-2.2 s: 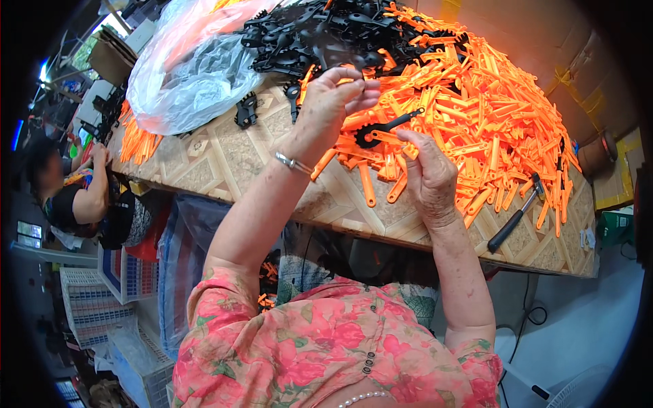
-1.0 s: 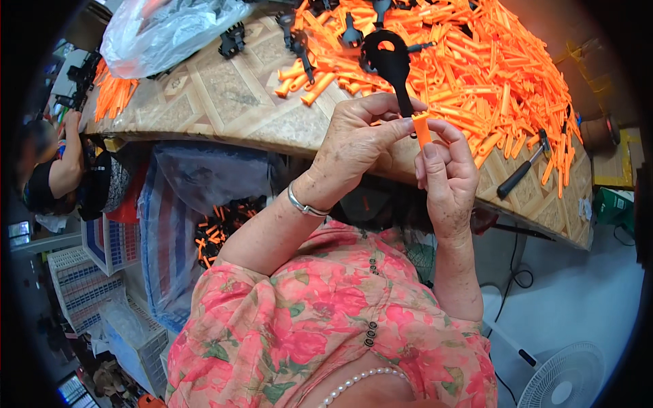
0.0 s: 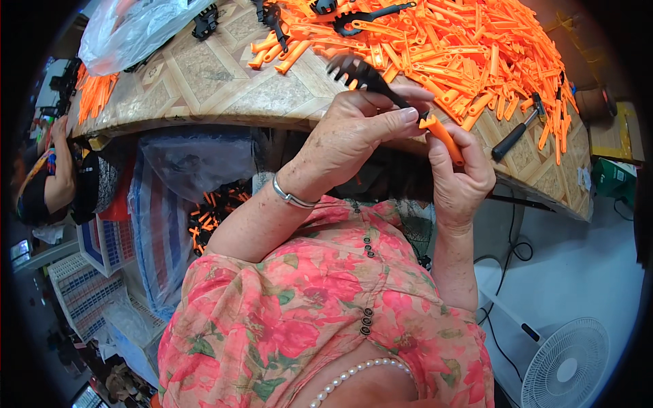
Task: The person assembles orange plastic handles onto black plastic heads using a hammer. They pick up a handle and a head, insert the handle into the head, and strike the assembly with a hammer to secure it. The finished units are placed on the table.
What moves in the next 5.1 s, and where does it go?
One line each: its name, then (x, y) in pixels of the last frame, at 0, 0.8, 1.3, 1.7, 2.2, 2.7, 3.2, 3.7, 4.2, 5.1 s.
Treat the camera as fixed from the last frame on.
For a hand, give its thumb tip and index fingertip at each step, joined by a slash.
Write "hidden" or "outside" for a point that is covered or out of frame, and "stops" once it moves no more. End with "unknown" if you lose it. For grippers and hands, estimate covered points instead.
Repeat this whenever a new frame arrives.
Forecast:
black plastic pasta server head: (371, 80) (366, 84) (366, 82) (367, 82) (365, 85) (369, 98) (340, 162) (336, 202) (376, 171) hidden
orange plastic handle half: (443, 139) (436, 138) (433, 136) (431, 137) (436, 145) (418, 144) (409, 176) (397, 187) (413, 179) (415, 149)
left hand: (411, 108)/(425, 107) (402, 111)/(411, 99) (404, 109)/(412, 98) (403, 110)/(413, 101) (411, 134)/(415, 113) (405, 152)/(408, 129) (328, 99)/(365, 143) (374, 176)/(389, 196) (378, 189)/(369, 172) (386, 164)/(378, 167)
right hand: (429, 138)/(439, 127) (433, 133)/(436, 117) (425, 138)/(431, 114) (423, 138)/(428, 116) (422, 141)/(428, 123) (412, 149)/(415, 151) (404, 174)/(413, 165) (400, 185)/(402, 176) (398, 179)/(407, 179) (418, 149)/(421, 118)

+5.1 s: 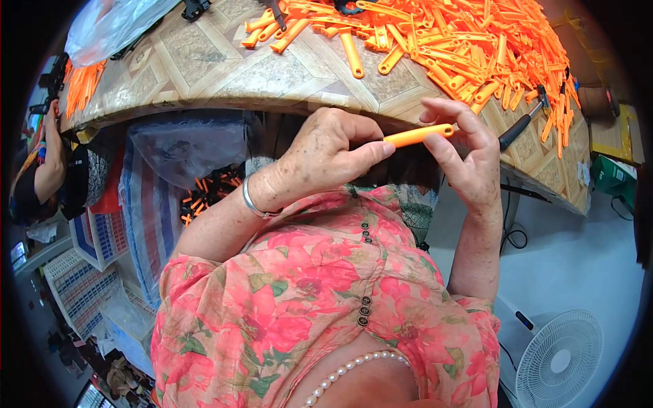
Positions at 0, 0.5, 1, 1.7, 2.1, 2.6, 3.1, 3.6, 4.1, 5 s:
black plastic pasta server head: hidden hidden hidden (343, 157) (336, 154) (335, 156) (334, 158) (333, 159) (348, 132) hidden
orange plastic handle half: (419, 135) (378, 93) (376, 92) (375, 92) (375, 91) (376, 89) (376, 88) (377, 88) (391, 99) (324, 65)
small hammer with black grip: (524, 120) (523, 120) (541, 135) (416, 150) (428, 152) (411, 153) (429, 157) (404, 158) (533, 137) (515, 122)
left hand: (388, 150)/(379, 153) (359, 115)/(359, 132) (364, 111)/(365, 134) (367, 111)/(366, 131) (360, 119)/(365, 128) (362, 120)/(365, 129) unknown
right hand: (423, 135)/(427, 102) (512, 121)/(532, 117) (528, 149)/(544, 127) (422, 172)/(415, 129) (431, 175)/(426, 131) (424, 177)/(416, 134) (430, 180)/(428, 136) (418, 180)/(410, 137) (522, 143)/(536, 128) (397, 71)/(396, 51)

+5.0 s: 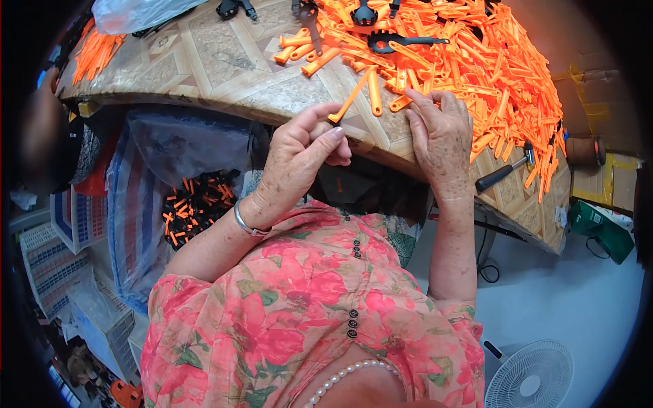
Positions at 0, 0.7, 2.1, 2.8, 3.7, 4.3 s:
black plastic pasta server head: hidden (327, 172) (333, 216) (331, 217) hidden hidden
orange plastic handle half: (351, 97) (345, 95) (400, 180) (395, 185) (395, 197) (389, 194)
orange plastic handle half: (403, 101) (423, 117) (402, 193) (396, 196) (395, 203) (389, 201)
left hand: (337, 128)/(348, 118) (341, 129)/(355, 123) (380, 201)/(386, 205) (378, 204)/(382, 209) (379, 205)/(379, 198) (379, 211)/(385, 196)
right hand: (410, 113)/(413, 95) (439, 132)/(438, 118) (412, 200)/(410, 180) (404, 201)/(405, 183) (392, 209)/(398, 191) (391, 204)/(394, 184)

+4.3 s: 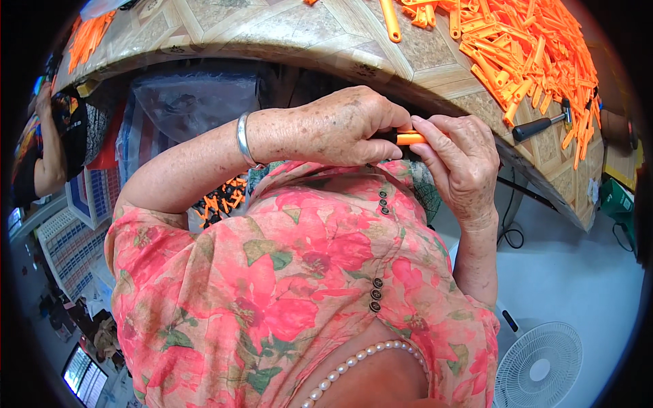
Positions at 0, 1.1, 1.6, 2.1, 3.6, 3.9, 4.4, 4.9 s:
black plastic pasta server head: hidden hidden hidden (353, 139) (381, 130) (382, 129) (285, 136) hidden
orange plastic handle half: (414, 133) (408, 136) (417, 117) (410, 70) (415, 57) (415, 57) (279, 58) hidden
small hammer with black grip: (543, 123) (543, 123) (543, 123) (541, 142) (455, 136) (462, 124) (564, 152) (561, 125)
orange plastic handle half: (414, 140) (408, 141) (417, 122) (410, 70) (415, 57) (415, 57) (279, 58) hidden
left hand: (402, 152)/(409, 135) (405, 145)/(400, 147) (398, 124)/(399, 114) (395, 92)/(402, 98) (405, 91)/(411, 96) (405, 89)/(409, 95) (288, 96)/(299, 86) (159, 119)/(144, 112)
right hand: (417, 146)/(419, 121) (416, 151)/(421, 132) (417, 129)/(429, 125) (534, 124)/(542, 125) (459, 156)/(452, 114) (461, 146)/(462, 101) (549, 149)/(571, 141) (555, 128)/(561, 119)

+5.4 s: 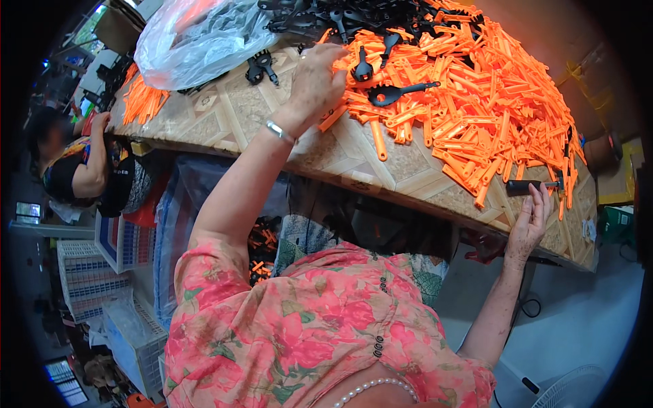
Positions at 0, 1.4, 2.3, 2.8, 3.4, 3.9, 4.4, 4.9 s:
black plastic pasta server head: hidden (378, 44) (424, 166) (392, 158) (406, 160) (406, 158) (395, 151) (396, 152)
orange plastic handle half: hidden hidden hidden hidden (485, 160) (458, 184) (448, 197) (442, 201)
left hand: (345, 69)/(344, 51) (388, 25)/(386, 8) (414, 174)/(410, 138) (400, 160)/(407, 156) (408, 166)/(418, 160) (412, 169)/(420, 159) (413, 171)/(416, 157) (412, 171)/(417, 169)
right hand: (530, 198)/(531, 185) (524, 198)/(521, 189) (433, 201)/(435, 183) (485, 190)/(482, 171) (482, 166)/(485, 159) (453, 193)/(455, 179) (438, 195)/(439, 191) (438, 199)/(444, 185)

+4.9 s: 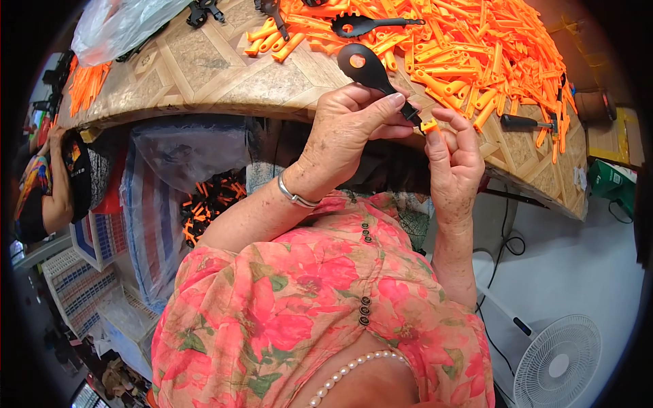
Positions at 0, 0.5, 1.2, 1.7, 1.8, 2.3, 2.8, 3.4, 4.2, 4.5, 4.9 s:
small hammer with black grip: (529, 123) (529, 123) (529, 123) (529, 123) (529, 123) (529, 123) (529, 123) (529, 123) (546, 143) (530, 150) (453, 157)
black plastic pasta server head: (374, 76) (380, 82) (388, 93) (389, 162) (387, 164) (367, 161) (367, 161) (355, 149) (353, 171) stops
orange plastic handle half: (434, 134) (431, 144) (423, 151) (423, 174) (422, 178) (406, 162) (399, 164) (404, 134) (395, 108) stops
left hand: (397, 97)/(402, 96) (402, 108)/(407, 106) (408, 142)/(412, 131) (367, 175)/(364, 147) (377, 181)/(357, 153) (375, 175)/(347, 164) (372, 171)/(350, 157) (376, 154)/(358, 154) (388, 125)/(384, 150) stops
right hand: (429, 131)/(434, 115) (417, 135)/(426, 125) (418, 152)/(421, 158) (405, 173)/(417, 177) (405, 175)/(417, 179) (394, 165)/(399, 165) (388, 162)/(397, 165) (485, 121)/(491, 113) (539, 153)/(544, 145) (528, 166)/(531, 139) (455, 186)/(459, 152)

